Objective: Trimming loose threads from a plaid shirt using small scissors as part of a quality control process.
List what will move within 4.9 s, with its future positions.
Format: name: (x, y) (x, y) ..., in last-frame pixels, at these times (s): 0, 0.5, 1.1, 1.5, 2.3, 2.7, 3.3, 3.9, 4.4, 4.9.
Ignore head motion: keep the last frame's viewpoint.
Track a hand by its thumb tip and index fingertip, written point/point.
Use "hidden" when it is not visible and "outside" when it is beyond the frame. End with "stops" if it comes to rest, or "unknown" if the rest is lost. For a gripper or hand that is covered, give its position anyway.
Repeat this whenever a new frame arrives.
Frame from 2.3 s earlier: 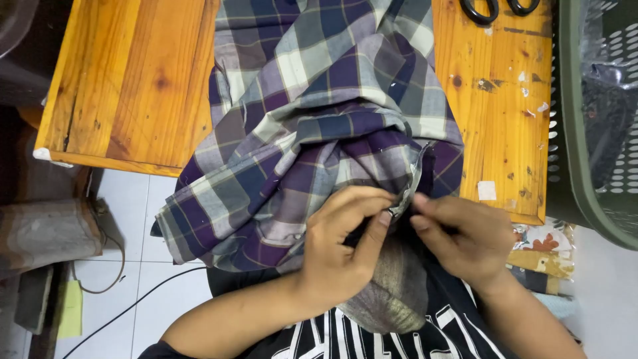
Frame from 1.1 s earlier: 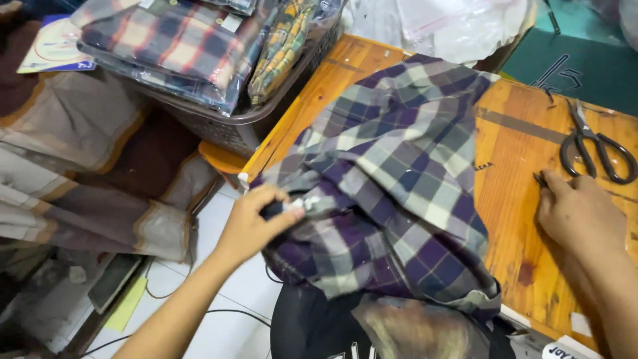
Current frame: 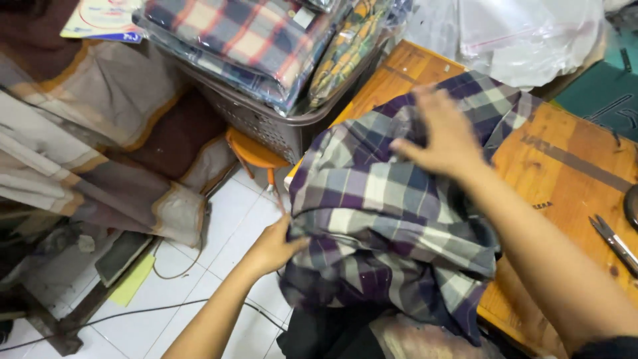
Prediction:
purple plaid shirt: (394, 204) (328, 166) (343, 162) (400, 178) (392, 185) (393, 155) (417, 184) (437, 186) (415, 185) (443, 178)
left hand: (308, 233)/(300, 213) (47, 158)/(64, 155) (63, 155)/(54, 138) (272, 199)/(271, 160) (343, 227)/(350, 201) (340, 165)/(333, 171) (256, 147)/(265, 136) (379, 299)/(377, 251) (210, 138)/(204, 141) (396, 209)/(392, 182)
right hand: (395, 149)/(412, 95) outside outside (408, 181)/(398, 166) (400, 159)/(396, 162) (388, 232)/(379, 219) (607, 138)/(610, 121) (405, 225)/(398, 219) (413, 227)/(404, 218) (426, 223)/(415, 211)

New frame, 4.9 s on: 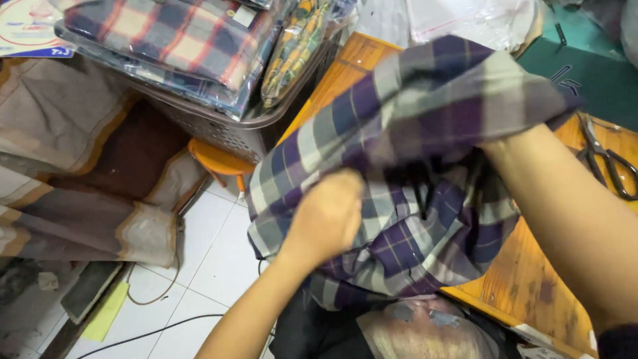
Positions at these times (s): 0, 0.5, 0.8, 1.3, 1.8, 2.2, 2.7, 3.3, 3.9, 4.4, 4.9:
purple plaid shirt: (404, 165) (382, 172) (371, 176) (389, 148) (366, 107) (412, 152) (434, 141) (422, 156) (434, 167) (450, 165) (473, 167)
left hand: (356, 201)/(350, 175) (314, 171)/(311, 177) (272, 146)/(273, 145) (230, 105)/(137, 57) (114, 82)/(119, 56) (260, 183)/(275, 155) (395, 274)/(397, 258) (353, 269)/(359, 266) (382, 242)/(385, 226) (450, 254)/(418, 279) (480, 269)/(446, 295)
right hand: (396, 210)/(384, 199) (377, 241)/(357, 221) (378, 262)/(352, 236) (541, 110)/(530, 93) unknown

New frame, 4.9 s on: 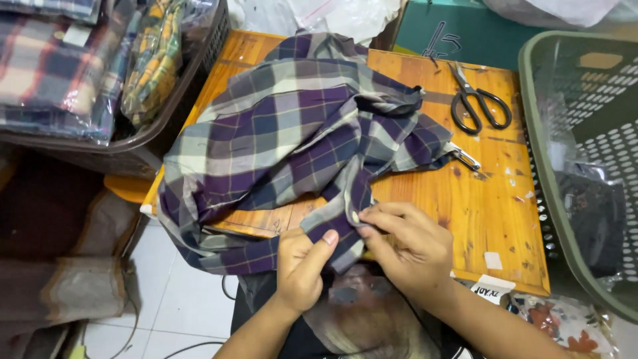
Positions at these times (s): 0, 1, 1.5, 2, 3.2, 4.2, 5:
purple plaid shirt: (304, 140) (286, 152) (282, 151) (281, 146) (285, 153) (303, 144) (299, 144)
left hand: (333, 232)/(312, 266) (335, 234)/(337, 236) (338, 246)/(343, 256) (360, 259)/(352, 241) (355, 222)/(357, 227) (355, 246)/(342, 208) (356, 244)/(347, 214)
right hand: (359, 227)/(364, 214) (351, 232)/(353, 241) (369, 256)/(358, 259) (372, 254)/(368, 256) (367, 224)/(360, 229) (389, 232)/(389, 239) (422, 241)/(427, 249)

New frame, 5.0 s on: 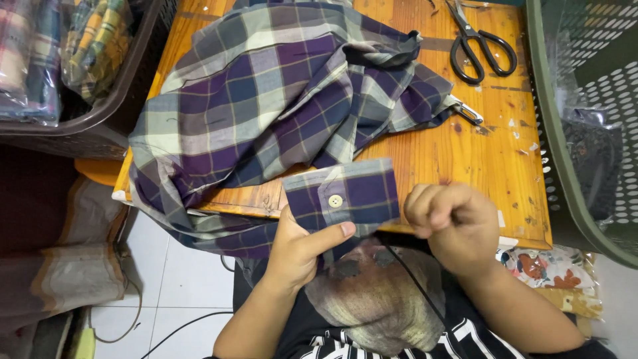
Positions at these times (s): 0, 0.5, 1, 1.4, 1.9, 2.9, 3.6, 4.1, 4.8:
purple plaid shirt: (279, 110) (276, 111) (278, 111) (262, 112) (281, 109) (277, 121) stops
small thread snips: (468, 113) (454, 106) (481, 127) (490, 119) (447, 225) (436, 207) (402, 217) (397, 215) (390, 212)
left hand: (353, 221)/(341, 187) (332, 208)/(319, 176) (322, 218)/(242, 157) (309, 227)/(257, 190) (330, 217)/(338, 210) (390, 233)/(378, 222) (364, 206)/(362, 214) (366, 210)/(363, 217) (357, 202)/(360, 211)
right hand: (427, 213)/(432, 221) (446, 123)/(455, 106) (474, 132)/(485, 103) (479, 136)/(477, 136) (387, 228)/(432, 242) (377, 214)/(421, 229) (414, 201)/(405, 213) (386, 199)/(407, 222) (396, 194)/(407, 220)

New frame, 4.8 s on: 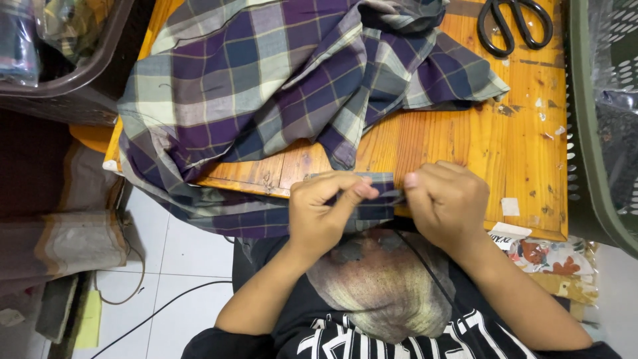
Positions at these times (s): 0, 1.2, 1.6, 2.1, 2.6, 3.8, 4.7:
small thread snips: (402, 194) (445, 171) (461, 191) (464, 200) (423, 225) (441, 221) (446, 227)
left hand: (368, 183)/(371, 194) (351, 195)/(367, 193) (387, 235)/(376, 188) (376, 219)/(378, 198) (381, 224)/(378, 212) (384, 225)/(382, 210) (383, 216)/(379, 206)
right hand: (411, 176)/(420, 204) (387, 190)/(429, 193) (396, 203)/(444, 210) (391, 220)/(442, 221) (455, 197)/(444, 223) (398, 248)/(446, 221) (409, 208)/(436, 233)

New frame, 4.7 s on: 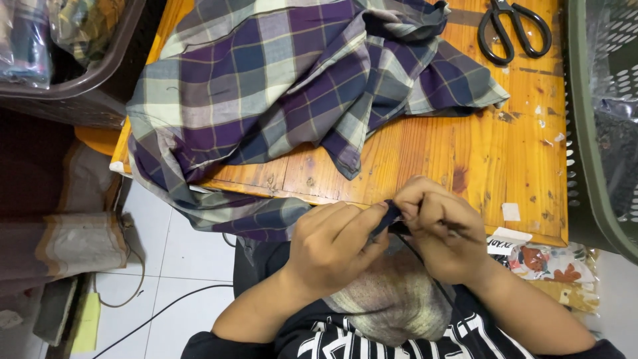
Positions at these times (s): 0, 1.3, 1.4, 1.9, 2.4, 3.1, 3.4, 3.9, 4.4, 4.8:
small thread snips: (446, 230) (489, 178) (479, 176) (441, 218) (446, 182) (445, 181) (439, 179) (412, 174) (486, 158) (463, 158)
left hand: (384, 219)/(381, 209) (378, 219)/(343, 150) (372, 208)/(362, 177) (377, 198)/(383, 193) (377, 191)/(379, 180) (365, 188)/(364, 185) (365, 185)/(363, 181) (361, 181)/(356, 174) (365, 191)/(303, 137) (327, 184)/(307, 136)
right hand: (409, 211)/(437, 236) (430, 186)/(468, 192) (422, 179)/(462, 190) (383, 187)/(425, 227) (388, 184)/(432, 196) (372, 194)/(428, 200) (370, 193)/(424, 195) (388, 182)/(418, 179) (432, 167)/(470, 161) (439, 156)/(460, 156)

